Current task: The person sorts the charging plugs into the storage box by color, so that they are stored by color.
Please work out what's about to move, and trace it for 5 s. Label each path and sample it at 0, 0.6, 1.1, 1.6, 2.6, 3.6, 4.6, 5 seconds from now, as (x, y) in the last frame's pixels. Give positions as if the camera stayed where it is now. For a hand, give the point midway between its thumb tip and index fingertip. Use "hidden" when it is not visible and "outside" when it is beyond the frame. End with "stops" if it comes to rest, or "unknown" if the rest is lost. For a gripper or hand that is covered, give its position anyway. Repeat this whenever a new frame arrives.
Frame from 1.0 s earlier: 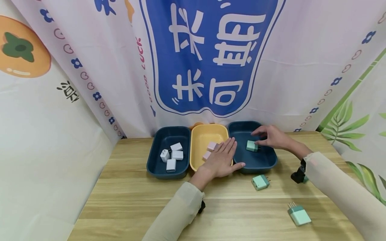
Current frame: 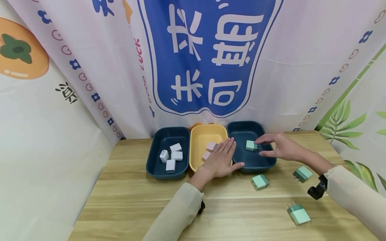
mint green charging plug: (260, 181) (260, 181) (260, 181) (260, 181) (260, 181) (261, 188) stops
right hand: (251, 149) (253, 163) (254, 174) (255, 181) (255, 183) (253, 189) (250, 192) (249, 190)

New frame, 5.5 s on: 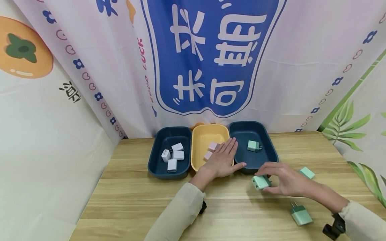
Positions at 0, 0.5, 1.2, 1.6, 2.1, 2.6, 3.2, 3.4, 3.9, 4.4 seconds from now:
mint green charging plug: (261, 182) (263, 171) (263, 157) (262, 151) (261, 148) (261, 148) (258, 152) (256, 155) stops
right hand: (253, 183) (255, 172) (255, 158) (255, 152) (254, 149) (254, 148) (253, 149) (254, 148) (257, 152) (261, 160)

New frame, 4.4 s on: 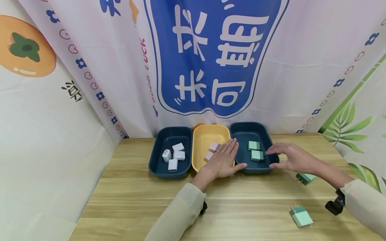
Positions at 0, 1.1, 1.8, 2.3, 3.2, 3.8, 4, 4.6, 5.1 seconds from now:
mint green charging plug: (302, 216) (302, 216) (302, 216) (302, 216) (299, 216) (297, 211) (296, 210) (292, 203) (289, 188)
right hand: (262, 161) (277, 187) (284, 203) (287, 211) (287, 215) (284, 211) (284, 210) (281, 203) (279, 188)

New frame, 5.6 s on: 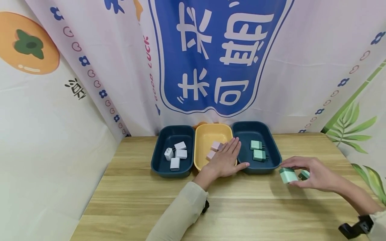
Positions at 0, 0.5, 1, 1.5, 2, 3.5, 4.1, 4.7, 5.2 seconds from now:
mint green charging plug: (288, 175) (279, 164) (270, 155) (265, 150) (260, 145) (249, 140) (243, 144) stops
right hand: (278, 176) (270, 165) (261, 155) (257, 149) (252, 144) (242, 139) (242, 139) (247, 140) (254, 141)

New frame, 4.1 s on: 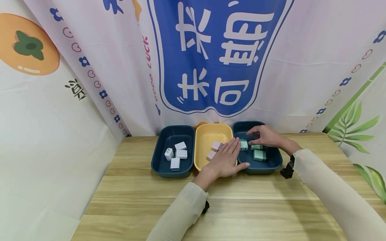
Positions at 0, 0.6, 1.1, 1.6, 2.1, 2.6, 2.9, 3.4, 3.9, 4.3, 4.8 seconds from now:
right hand: (242, 139) (247, 140) (254, 141) (262, 143) (273, 147) (283, 154) (288, 160) (295, 169) (299, 174) (300, 176) (300, 178)

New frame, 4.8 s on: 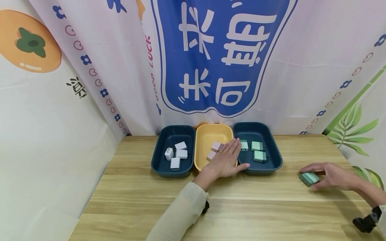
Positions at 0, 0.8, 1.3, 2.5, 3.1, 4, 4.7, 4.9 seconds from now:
mint green charging plug: (309, 178) (308, 178) (308, 174) (301, 156) (290, 151) (275, 153) (270, 156) (269, 157)
right hand: (299, 179) (297, 179) (297, 174) (291, 157) (280, 152) (266, 152) (260, 156) (259, 157)

